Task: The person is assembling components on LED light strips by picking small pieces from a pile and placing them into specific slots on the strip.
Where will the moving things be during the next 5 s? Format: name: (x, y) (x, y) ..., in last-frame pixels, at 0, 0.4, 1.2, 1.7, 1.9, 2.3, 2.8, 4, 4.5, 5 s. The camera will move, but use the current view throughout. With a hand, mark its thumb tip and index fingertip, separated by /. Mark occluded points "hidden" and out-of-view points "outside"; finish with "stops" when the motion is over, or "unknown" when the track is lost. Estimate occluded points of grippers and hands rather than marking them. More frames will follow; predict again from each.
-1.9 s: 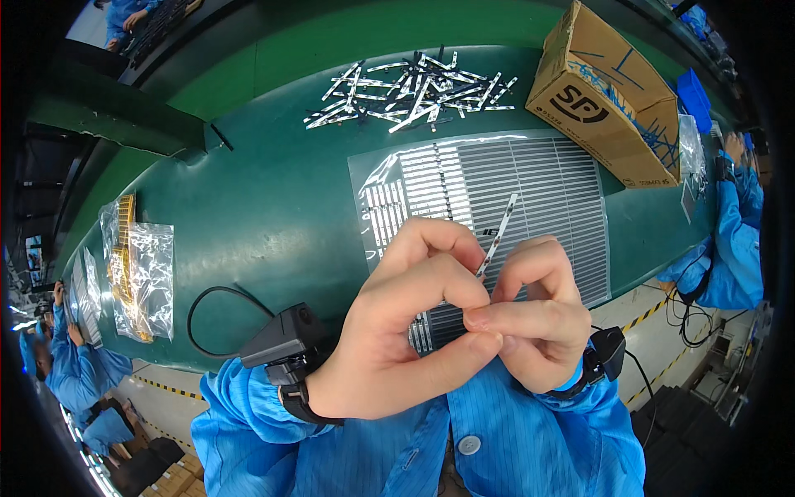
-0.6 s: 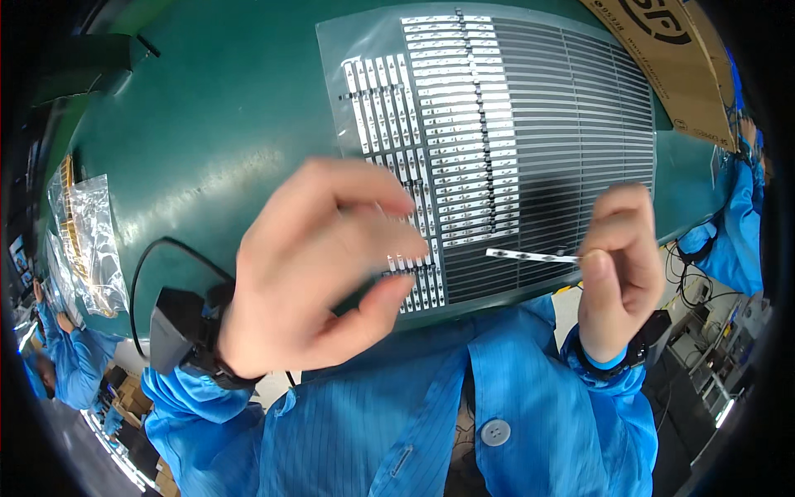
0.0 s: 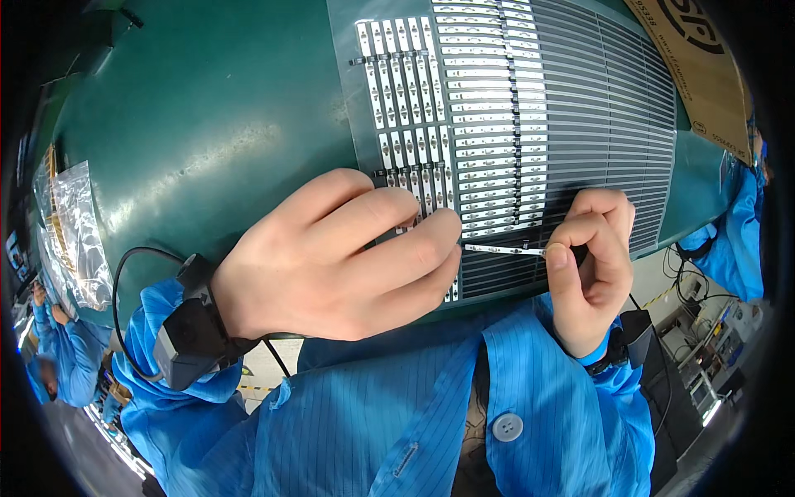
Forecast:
thin white LED strip: (506, 250) (503, 246) (502, 240) stops
thin white LED strip: hidden hidden hidden hidden hidden hidden hidden hidden outside (602, 214)
left hand: (398, 255)/(440, 256) (400, 255)/(445, 255) (390, 265)/(449, 248) (398, 271)/(464, 253) (409, 263)/(474, 245) (407, 269)/(479, 242) (407, 281)/(479, 250) outside (485, 18)/outside (548, 206)/(589, 197)
right hand: (542, 251)/(550, 250) (539, 249)/(548, 248) (532, 243)/(543, 239) (528, 241)/(540, 233) (529, 239)/(538, 230) (541, 229)/(558, 219) (524, 231)/(559, 211) (546, 224)/(557, 210) (612, 212)/(623, 194) (625, 223)/(634, 214)

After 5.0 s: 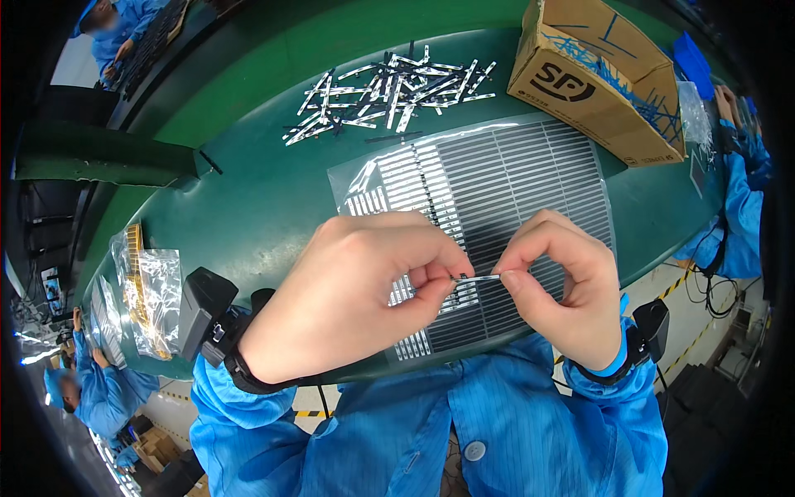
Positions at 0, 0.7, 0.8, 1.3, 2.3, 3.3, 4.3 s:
thin white LED strip: (475, 278) (467, 325) (476, 339) (432, 303) (450, 321) (460, 324) (458, 318)
left hand: (433, 282)/(456, 272) (454, 334)/(477, 330) (444, 330)/(468, 328) (409, 304)/(427, 292) (419, 334)/(443, 294) (396, 328)/(415, 325) (397, 329)/(418, 326)
right hand: (508, 279)/(506, 271) (556, 204)/(564, 199) (609, 122)/(620, 122) (643, 57)/(640, 46) (480, 321)/(486, 308) (492, 330)/(497, 326) (490, 321)/(492, 316)

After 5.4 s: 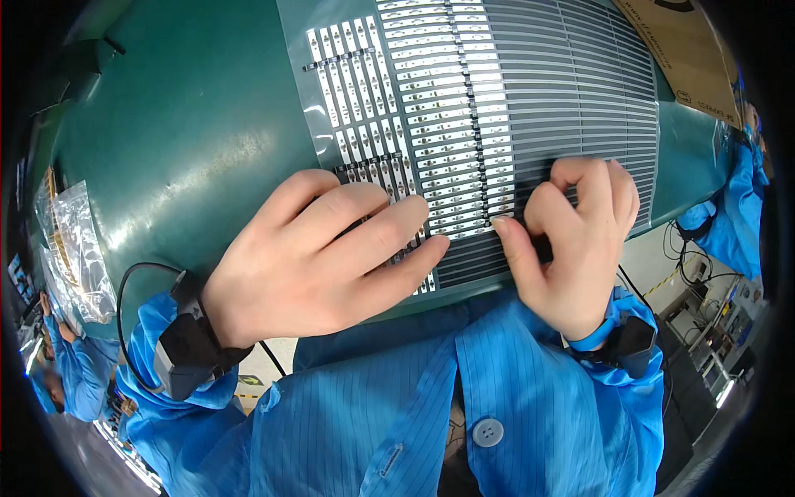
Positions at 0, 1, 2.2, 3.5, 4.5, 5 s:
thin white LED strip: (468, 232) (485, 231) (496, 230) (491, 230) (486, 229) (482, 237)
left hand: (379, 256)/(429, 246) (418, 245)/(442, 221) (429, 243)/(449, 214) (422, 246)/(439, 220) (434, 237)/(444, 217) (447, 227)/(445, 210)
right hand: (518, 223)/(537, 217) (522, 233)/(524, 217) (526, 228)/(530, 214) (521, 239)/(528, 231) (527, 232)/(536, 228) (513, 214)/(553, 165)

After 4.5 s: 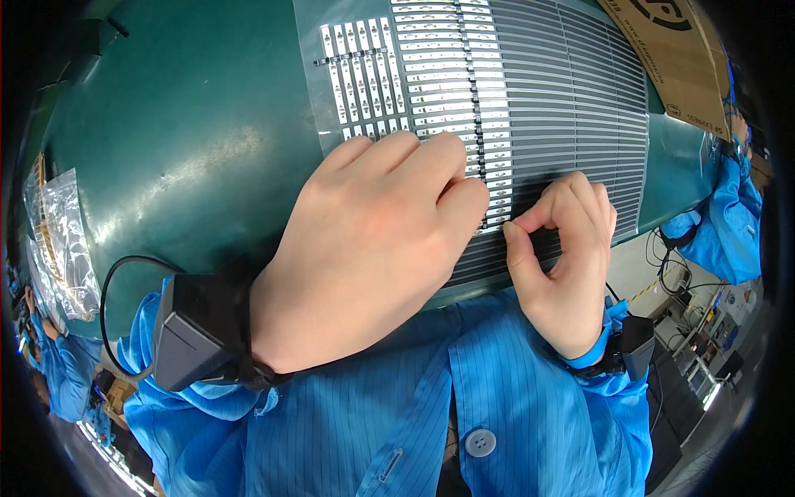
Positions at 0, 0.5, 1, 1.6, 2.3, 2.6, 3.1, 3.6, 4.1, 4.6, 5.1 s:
thin white LED strip: hidden hidden hidden hidden (508, 203) (477, 191) (472, 199) (508, 185) (529, 224) (506, 273) (575, 295)
left hand: (430, 238)/(443, 218) (443, 229)/(444, 211) (383, 30)/outside outside (446, 200)/(478, 179) (428, 201)/(456, 179) (422, 197)/(438, 173) (464, 186)/(478, 170) (483, 224)/(508, 210) (476, 242)/(531, 210) (510, 278)/(562, 277)
right hand: (520, 235)/(530, 230) (507, 217)/(548, 170) (523, 216)/(550, 160) (502, 223)/(531, 172) (521, 177)/(493, 188) (478, 194)/(476, 201) (506, 217)/(522, 199) (545, 198)/(558, 180) (542, 222)/(556, 203) (560, 170)/(561, 150) unknown

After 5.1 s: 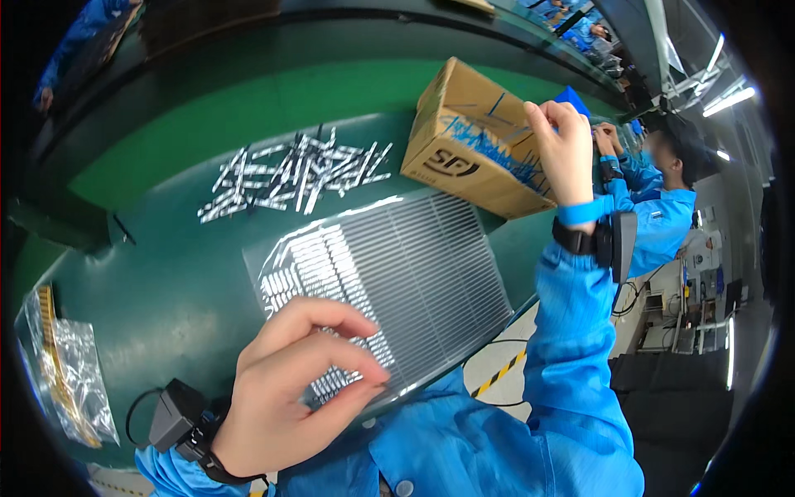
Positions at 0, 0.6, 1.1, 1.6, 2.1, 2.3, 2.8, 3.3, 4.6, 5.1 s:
thin white LED strip: (388, 386) (384, 355) (377, 359) (411, 368) (385, 385) (377, 383) (376, 384) (376, 381) (372, 378) (379, 378)
left hand: (360, 387)/(368, 381) (370, 368)/(364, 358) (366, 373)/(360, 364) (325, 407)/(331, 398) (330, 400)/(344, 397) (329, 400)/(345, 397) (329, 403)/(346, 400) (331, 403)/(348, 400) (327, 402)/(345, 398) (332, 405)/(361, 391)
right hand: (532, 111)/(539, 116) (561, 120)/(546, 126) (408, 363)/(412, 341) (439, 361)/(445, 358) (416, 380)/(420, 376) (414, 380)/(418, 375) (412, 381)/(415, 376) (413, 380)/(416, 375) (410, 375)/(408, 367) (415, 367)/(417, 361)

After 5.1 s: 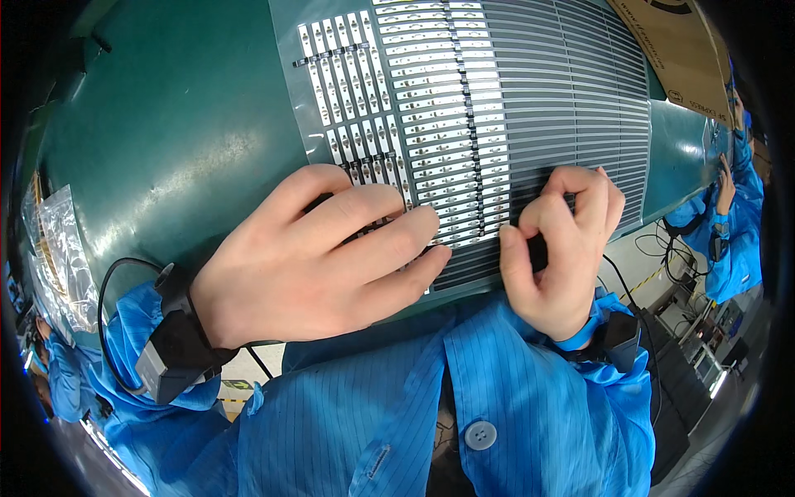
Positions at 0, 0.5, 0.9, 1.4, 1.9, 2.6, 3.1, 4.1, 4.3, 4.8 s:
thin white LED strip: hidden hidden hidden hidden hidden outside outside (496, 12) (504, 57) (467, 116)
left hand: (379, 268)/(431, 254) (380, 275)/(439, 249) (374, 79)/(403, 37) outside outside unknown
right hand: (512, 233)/(524, 226) (487, 228)/(535, 175) (482, 230)/(533, 134) (473, 237)/(532, 136) (540, 219)/(580, 139) (618, 155)/(634, 90) outside (520, 19)/(515, 16) (527, 57)/(524, 57) (562, 111)/(600, 98)

